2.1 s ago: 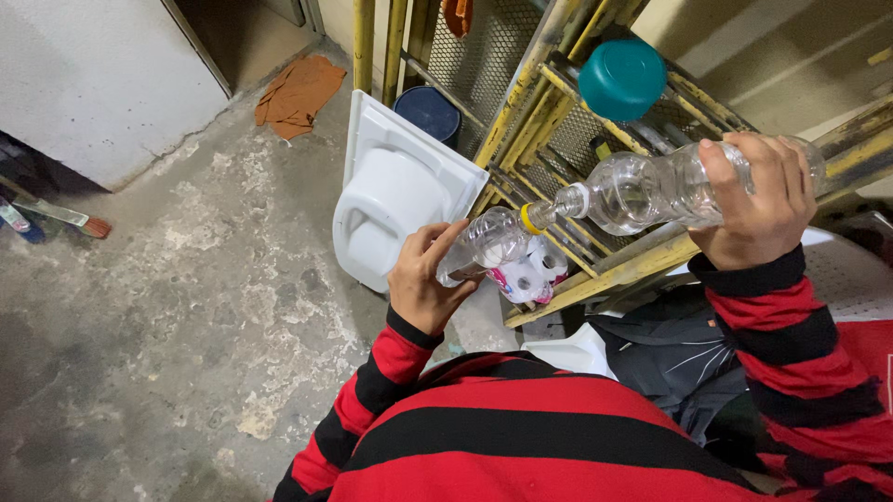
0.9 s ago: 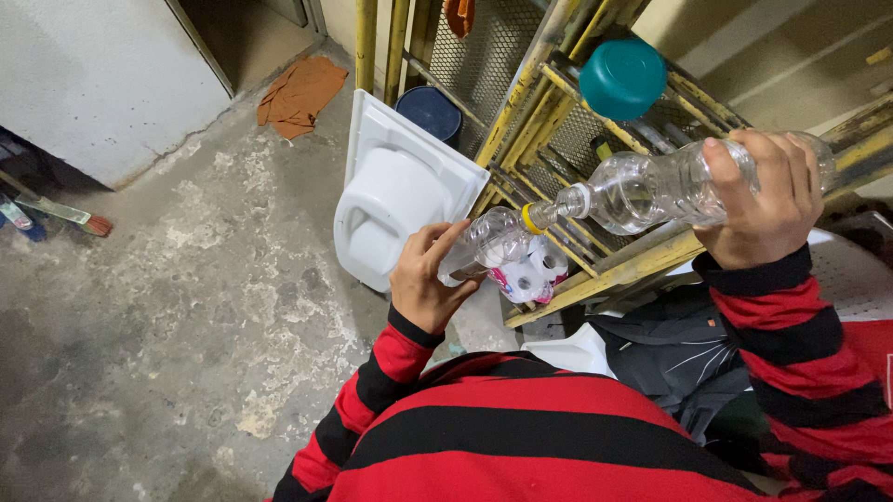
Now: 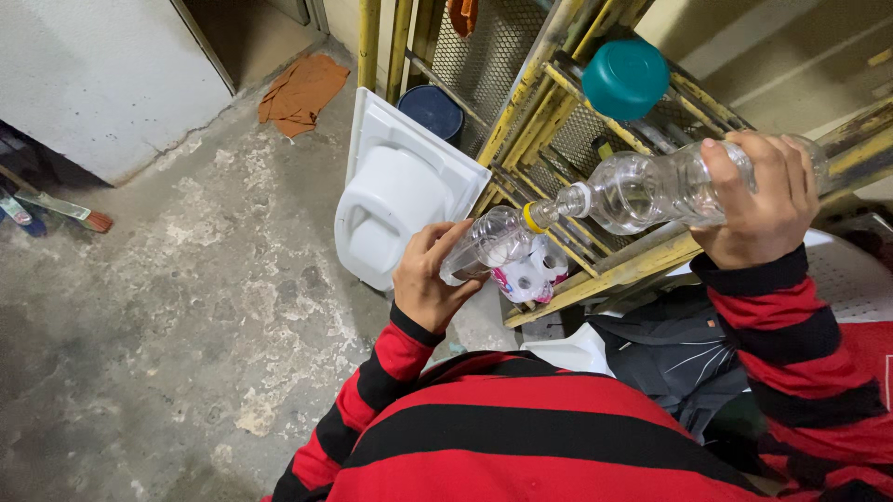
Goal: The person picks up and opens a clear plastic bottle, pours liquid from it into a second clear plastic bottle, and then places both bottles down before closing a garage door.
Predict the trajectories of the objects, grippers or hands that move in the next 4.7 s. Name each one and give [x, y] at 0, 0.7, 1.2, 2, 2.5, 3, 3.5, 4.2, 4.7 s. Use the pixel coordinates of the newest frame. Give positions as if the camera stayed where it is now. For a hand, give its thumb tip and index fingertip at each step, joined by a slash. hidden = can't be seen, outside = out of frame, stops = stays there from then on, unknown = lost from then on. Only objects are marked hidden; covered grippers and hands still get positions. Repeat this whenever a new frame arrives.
clear bottle with yellow neck ring: [490, 241] [456, 131] [437, 89] [497, 208] stops
large clear plastic bottle: [691, 185] [673, 185] [666, 203] [669, 188] [682, 186] stops
left hand: [481, 280]/[468, 219] [471, 194]/[449, 125] [456, 150]/[424, 67] [484, 252]/[473, 189] stops
right hand: [684, 190]/[709, 150] [632, 221]/[697, 163] [619, 247]/[683, 192] [670, 222]/[703, 154] [670, 201]/[710, 152] [684, 193]/[713, 154] [670, 193]/[709, 148] [678, 193]/[711, 151] [679, 192]/[710, 154]

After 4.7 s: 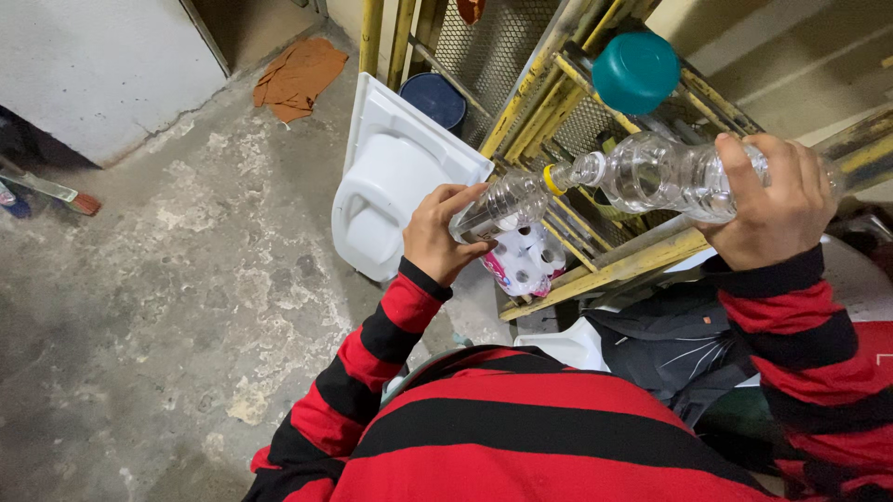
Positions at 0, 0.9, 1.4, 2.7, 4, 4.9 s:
clear bottle with yellow neck ring: [504, 205] [514, 180] [649, 37] outside outside outside
large clear plastic bottle: [700, 180] [678, 204] [713, 364] outside outside outside
left hand: [492, 248]/[484, 184] [508, 226]/[499, 166] [635, 105]/[667, 10] outside outside outside
right hand: [693, 189]/[729, 151] [661, 247]/[721, 188] [647, 380]/[742, 349] outside outside outside

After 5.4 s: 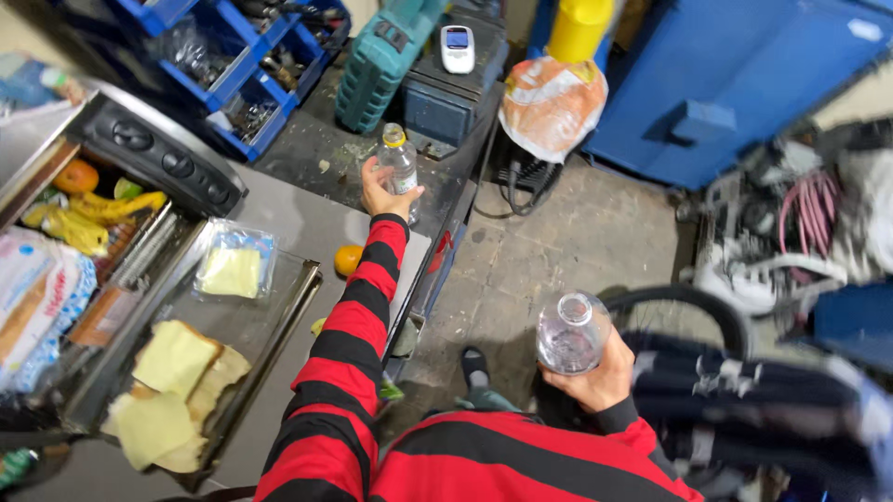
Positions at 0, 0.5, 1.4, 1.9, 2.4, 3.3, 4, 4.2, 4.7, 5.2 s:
large clear plastic bottle: [572, 335] [540, 219] [360, 483] outside outside outside outside outside outside outside
white bottle cap: outside outside outside outside outside outside outside outside outside [425, 495]
left hand: [422, 191]/[376, 160] [427, 189]/[377, 166] [414, 485]/[304, 484] outside outside outside outside outside outside outside
right hand: [545, 365]/[577, 310] [526, 257]/[537, 204] outside/[341, 461] outside outside outside outside outside outside outside/[439, 475]

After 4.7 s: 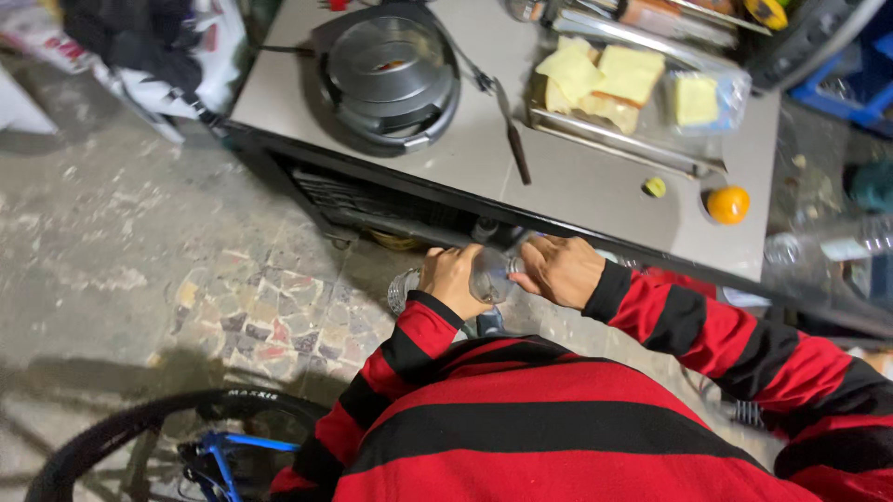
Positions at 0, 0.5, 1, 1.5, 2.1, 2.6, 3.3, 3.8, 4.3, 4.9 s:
clear bottle with yellow neck ring: [837, 245] [837, 245] [837, 245] [837, 245] [837, 245] [837, 245] [837, 245] [837, 245] [837, 245] [864, 238]
large clear plastic bottle: [458, 280] [497, 295] [521, 303] [574, 330] [625, 354] [702, 376] hidden hidden hidden hidden
white bottle cap: [522, 275] [557, 299] [583, 350] [635, 365] [683, 386] [744, 383] hidden hidden hidden hidden
left hand: [494, 297]/[483, 248] [518, 324]/[523, 283] [542, 328]/[558, 311] [587, 361]/[606, 334] [637, 382]/[659, 354] [608, 358]/[616, 311] [550, 315]/[527, 289] [547, 321]/[523, 297] [549, 309]/[523, 299] [544, 304]/[518, 292]
right hand: [513, 275]/[534, 262] [558, 302]/[572, 311] [588, 345]/[580, 364] [636, 364]/[631, 382] [673, 373]/[665, 395] [729, 370]/[737, 391] [771, 296]/[778, 313] [757, 282]/[764, 298] [740, 317]/[759, 329] [841, 229]/[890, 223]

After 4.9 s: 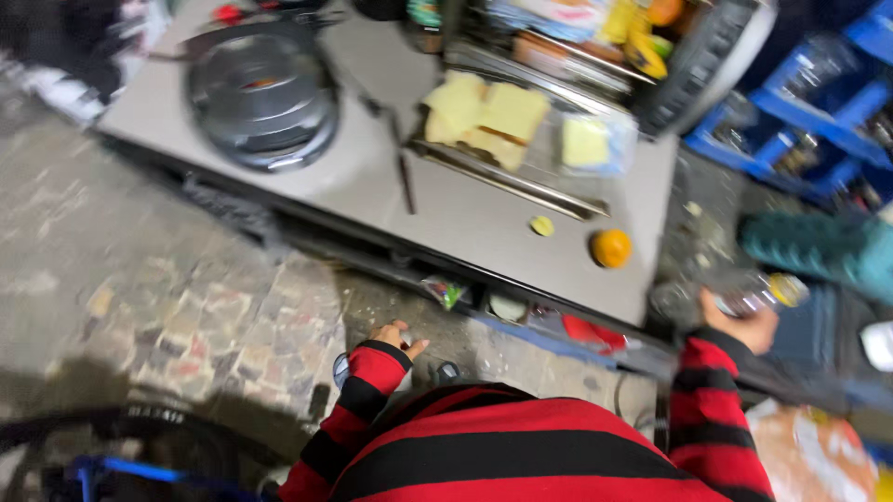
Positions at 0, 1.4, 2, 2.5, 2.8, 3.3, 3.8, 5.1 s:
clear bottle with yellow neck ring: [728, 296] outside outside outside outside outside hidden hidden
left hand: [423, 343]/[402, 329] outside outside outside outside outside unknown
right hand: [707, 286]/[750, 283] outside outside outside outside outside outside unknown

